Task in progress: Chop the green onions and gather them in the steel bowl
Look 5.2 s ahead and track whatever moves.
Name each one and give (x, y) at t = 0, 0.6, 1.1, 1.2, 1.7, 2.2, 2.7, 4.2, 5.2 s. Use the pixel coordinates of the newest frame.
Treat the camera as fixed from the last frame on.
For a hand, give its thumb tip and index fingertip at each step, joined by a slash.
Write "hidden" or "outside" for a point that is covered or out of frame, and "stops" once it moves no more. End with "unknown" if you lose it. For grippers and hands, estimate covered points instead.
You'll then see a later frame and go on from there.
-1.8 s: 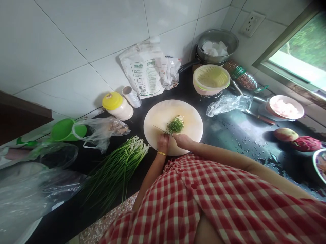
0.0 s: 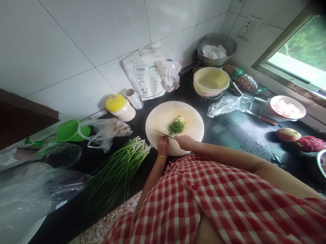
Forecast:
steel cleaver: (163, 134) (163, 134) (160, 143) (160, 143) (171, 133) (171, 134) (166, 133) (165, 132) (163, 135)
left hand: (168, 139)/(169, 138) (166, 144)/(164, 141) (164, 147)/(163, 146) (164, 147)/(163, 146) (157, 136)/(157, 137) (170, 142)/(167, 139) (167, 139)/(167, 137) (168, 139)/(168, 138) (168, 141)/(169, 139)
right hand: (180, 142)/(176, 140) (181, 144)/(177, 141) (178, 150)/(174, 148) (177, 150)/(173, 148) (185, 142)/(184, 141) (185, 143)/(183, 142) (182, 143)/(179, 141) (182, 142)/(178, 139) (179, 144)/(175, 141)

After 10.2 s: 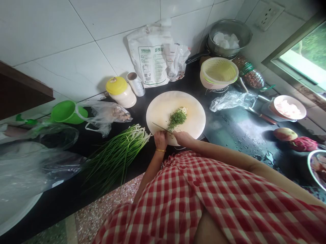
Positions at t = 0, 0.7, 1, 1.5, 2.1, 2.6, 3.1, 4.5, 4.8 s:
steel cleaver: (161, 127) (162, 131) (162, 130) (161, 132) (162, 131) (163, 131) (160, 134) (181, 117) (181, 117)
left hand: (166, 133)/(166, 133) (164, 135)/(165, 135) (164, 135)/(165, 134) (163, 137)/(163, 137) (163, 135)/(163, 135) (158, 140)/(160, 138) (157, 141)/(158, 139) (127, 137)/(125, 129) (129, 135)/(126, 134)
right hand: (178, 138)/(174, 135) (178, 141)/(175, 138) (179, 139)/(175, 137) (178, 140)/(175, 138) (179, 140)/(175, 137) (179, 139)/(175, 137) (178, 140)/(174, 138) (189, 122)/(189, 124) (189, 123)/(188, 124)

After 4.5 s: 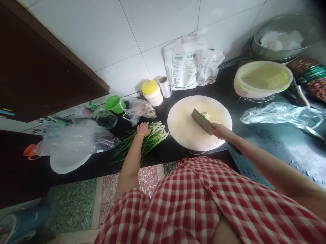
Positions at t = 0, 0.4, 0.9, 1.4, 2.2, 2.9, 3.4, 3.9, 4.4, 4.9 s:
steel cleaver: (202, 121) (202, 122) (202, 122) (202, 121) (202, 122) (193, 125) (196, 121) (199, 117) (197, 116) (197, 115)
handful of whole green onions: hidden hidden hidden (142, 139) (125, 132) (152, 132) (165, 132) stops
left hand: (149, 129)/(149, 123) (151, 128)/(149, 127) (150, 130)/(148, 130) (157, 137)/(155, 133) (128, 119)/(128, 116) (167, 122)/(167, 122) (192, 126)/(189, 121) (192, 123)/(188, 115) (188, 122)/(187, 119) (190, 123)/(192, 121)
right hand: (210, 128)/(210, 130) (209, 129)/(209, 130) (210, 130)/(210, 130) (210, 130)/(210, 130) (210, 130)/(209, 130) (202, 131)/(201, 133) unknown

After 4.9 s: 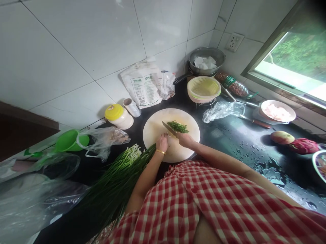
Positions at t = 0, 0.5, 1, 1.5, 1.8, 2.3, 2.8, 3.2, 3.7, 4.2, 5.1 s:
steel cleaver: (170, 128) (172, 132) (166, 131) (166, 132) (164, 132) (164, 131) (163, 131) (162, 131) (161, 131) stops
right hand: (181, 139)/(178, 137) (183, 141)/(180, 140) (179, 141)/(176, 139) (179, 141)/(176, 139) (177, 141)/(174, 140) (178, 139)/(175, 137) (176, 138)/(173, 137) (176, 139)/(173, 137) (175, 138)/(172, 136) (175, 139)/(171, 137) (173, 140)/(170, 139)

